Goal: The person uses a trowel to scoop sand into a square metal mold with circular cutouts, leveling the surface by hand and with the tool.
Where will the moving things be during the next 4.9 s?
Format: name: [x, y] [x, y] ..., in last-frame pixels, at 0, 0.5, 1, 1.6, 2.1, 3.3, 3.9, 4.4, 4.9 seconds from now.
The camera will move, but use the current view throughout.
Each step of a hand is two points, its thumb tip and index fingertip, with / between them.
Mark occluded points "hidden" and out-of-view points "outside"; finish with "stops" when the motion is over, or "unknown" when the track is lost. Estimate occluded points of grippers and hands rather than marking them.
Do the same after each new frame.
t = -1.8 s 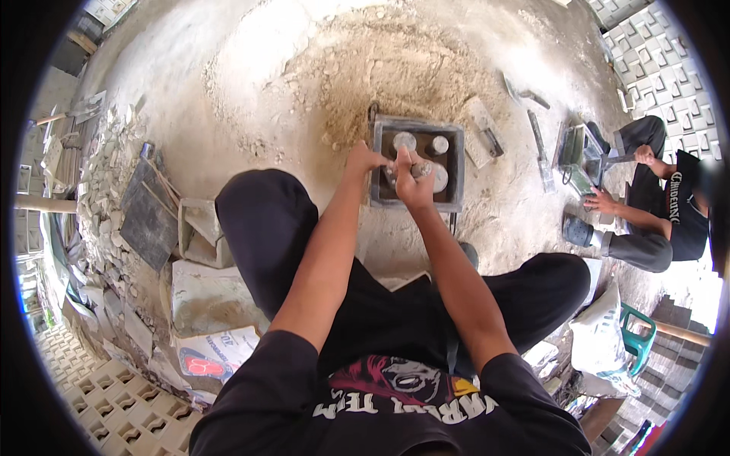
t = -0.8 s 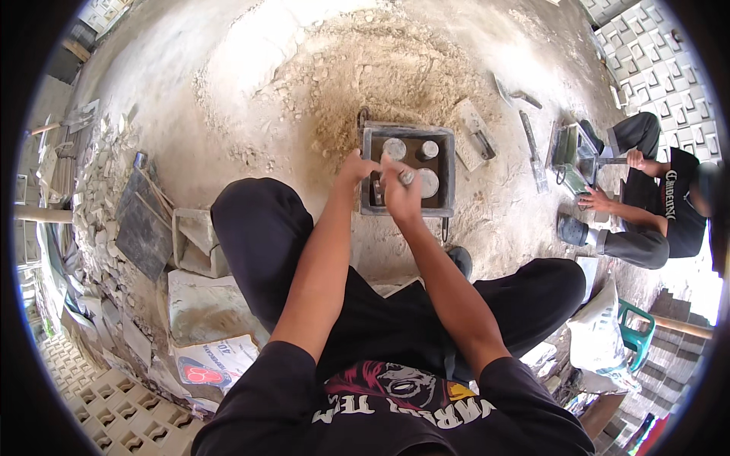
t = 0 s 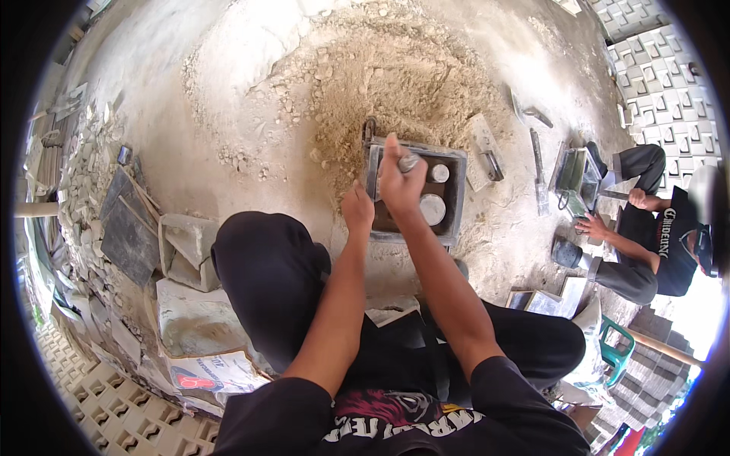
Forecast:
metal tamping tool with flat blade: [404, 166] [420, 161] [426, 155] [417, 177] [411, 198] [403, 233] [410, 160] [411, 168] [423, 196]
left hand: [357, 182]/[365, 196] [357, 183]/[361, 197] [355, 187]/[358, 202] [357, 183]/[357, 194] [421, 78]/[398, 85] [418, 97]/[395, 97] [415, 94]/[390, 97] [412, 88]/[387, 92] [397, 109]/[386, 109]
right hand: [390, 141]/[387, 169] [415, 135]/[412, 159] [429, 130]/[421, 156] [408, 146]/[405, 171] [399, 169]/[399, 196] [389, 211]/[392, 231] [397, 141]/[394, 167] [384, 163]/[398, 179] [404, 190]/[414, 201]

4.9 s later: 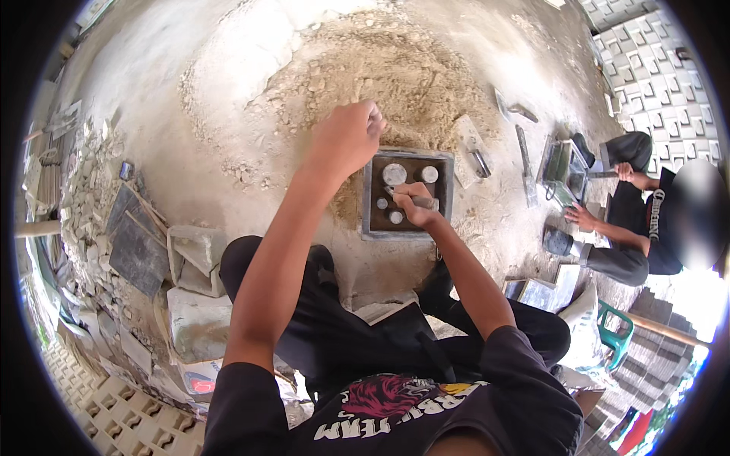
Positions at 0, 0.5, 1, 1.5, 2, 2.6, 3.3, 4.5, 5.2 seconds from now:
metal tamping tool with flat blade: [412, 198] [429, 199] [430, 204] [420, 215] [398, 227] [410, 227] [400, 222] [409, 231] [404, 218]
left hand: [383, 125]/[373, 124] [380, 209]/[378, 202] [379, 205]/[370, 198] [381, 203]/[354, 177] [377, 196]/[356, 178] [383, 199]/[362, 181] [382, 198]/[363, 180] [382, 202]/[369, 192] [381, 200]/[368, 190]
right hand: [395, 194]/[404, 203] [425, 180]/[416, 202] [446, 176]/[431, 204] [430, 190]/[419, 216] [391, 206]/[390, 224] [406, 206]/[401, 220] [389, 204]/[388, 218] [404, 208]/[394, 218] [389, 200]/[385, 214]

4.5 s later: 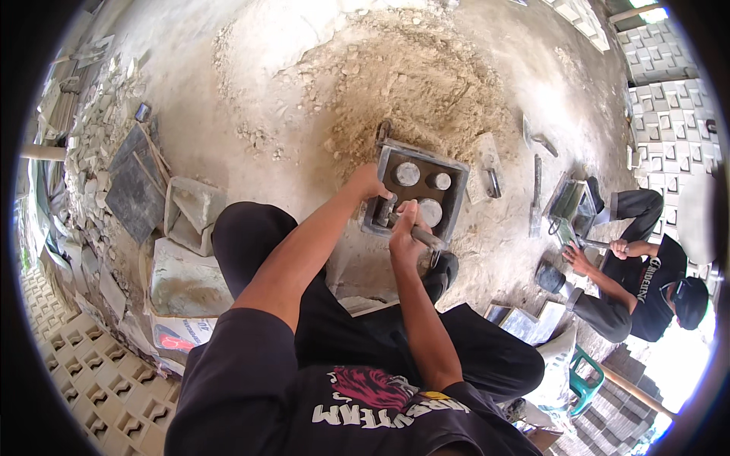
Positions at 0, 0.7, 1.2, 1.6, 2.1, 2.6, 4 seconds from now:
metal tamping tool with flat blade: [411, 229] [409, 216] [414, 226] [414, 231] [417, 241] [427, 243] [455, 249]
right hand: [411, 205]/[399, 214] [398, 194]/[391, 207] [395, 213]/[400, 226] [405, 218]/[412, 237] [414, 227]/[416, 246] [434, 235]/[428, 256] [457, 232]/[450, 254]

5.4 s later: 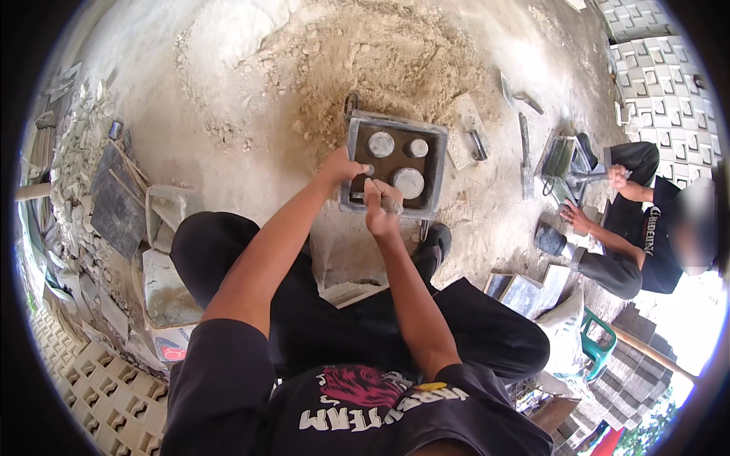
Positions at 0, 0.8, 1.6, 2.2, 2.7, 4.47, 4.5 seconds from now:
metal tamping tool with flat blade: [380, 201] [376, 203] [422, 215] [441, 215] [443, 216] [499, 207] [497, 205]
left hand: [369, 169]/[365, 154] [361, 169]/[357, 158] [366, 172]/[356, 159] [364, 170]/[352, 157] [366, 170]/[357, 159] [345, 141]/[340, 149] [345, 141]/[340, 150]
right hand: [370, 181]/[372, 201] [364, 181]/[367, 201] [410, 197]/[413, 215] [440, 197]/[439, 218] [440, 199]/[438, 219] [541, 202]/[512, 210] [540, 201]/[511, 209]

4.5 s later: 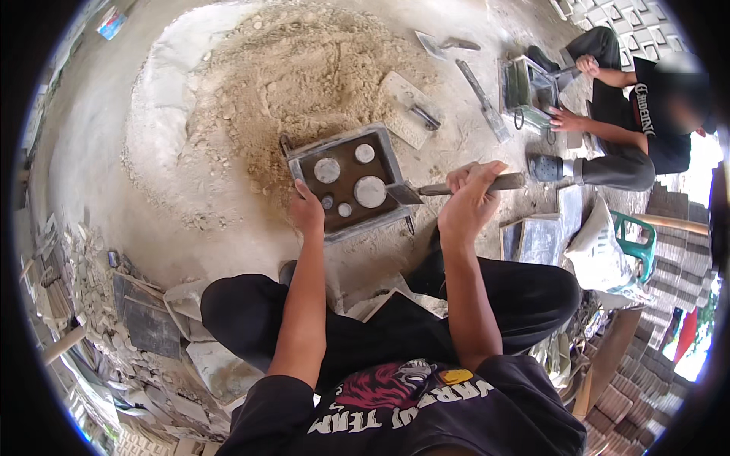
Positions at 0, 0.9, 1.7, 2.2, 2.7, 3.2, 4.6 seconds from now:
metal tamping tool with flat blade: [454, 187] [421, 213] [416, 176] [416, 140] [406, 112] [408, 165] [414, 151]
right hand: [498, 162]/[471, 184] [422, 195]/[413, 214] [421, 153]/[410, 179] [412, 113]/[402, 138] [396, 95]/[393, 123] [403, 155]/[411, 172] [402, 125]/[398, 145]

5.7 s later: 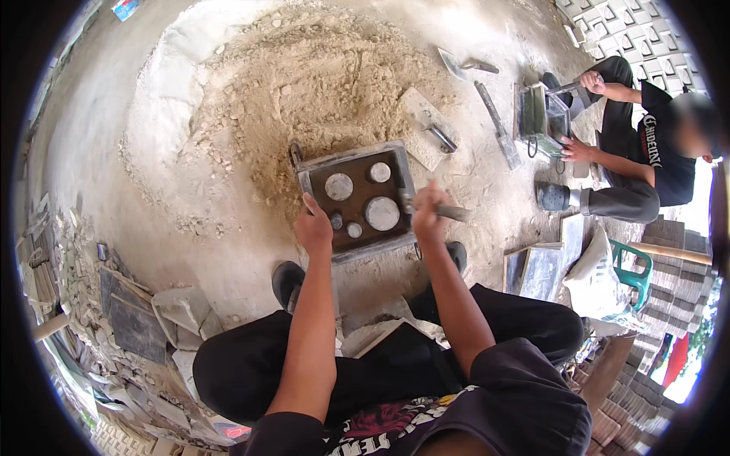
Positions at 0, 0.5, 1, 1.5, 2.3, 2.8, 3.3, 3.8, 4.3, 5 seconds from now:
metal tamping tool with flat blade: [435, 210] [446, 188] [425, 151] [434, 144] [410, 146] [423, 163] [434, 169] [437, 186] [434, 202] [444, 231]
left hand: [309, 194]/[316, 209] [308, 195]/[315, 210] [303, 199]/[311, 213] [291, 202]/[303, 215] [293, 204]/[295, 211] [309, 200]/[292, 187] [312, 199]/[298, 178] [309, 202]/[294, 181] [312, 201]/[297, 181] [314, 199]/[298, 178]
right hand: [432, 183]/[423, 208] [442, 158]/[429, 186] [413, 130]/[407, 157] [416, 125]/[418, 152] [395, 127]/[399, 153] [414, 141]/[413, 163] [431, 137]/[425, 170] [448, 153]/[435, 186] [446, 176]/[435, 207] [458, 206]/[446, 235]

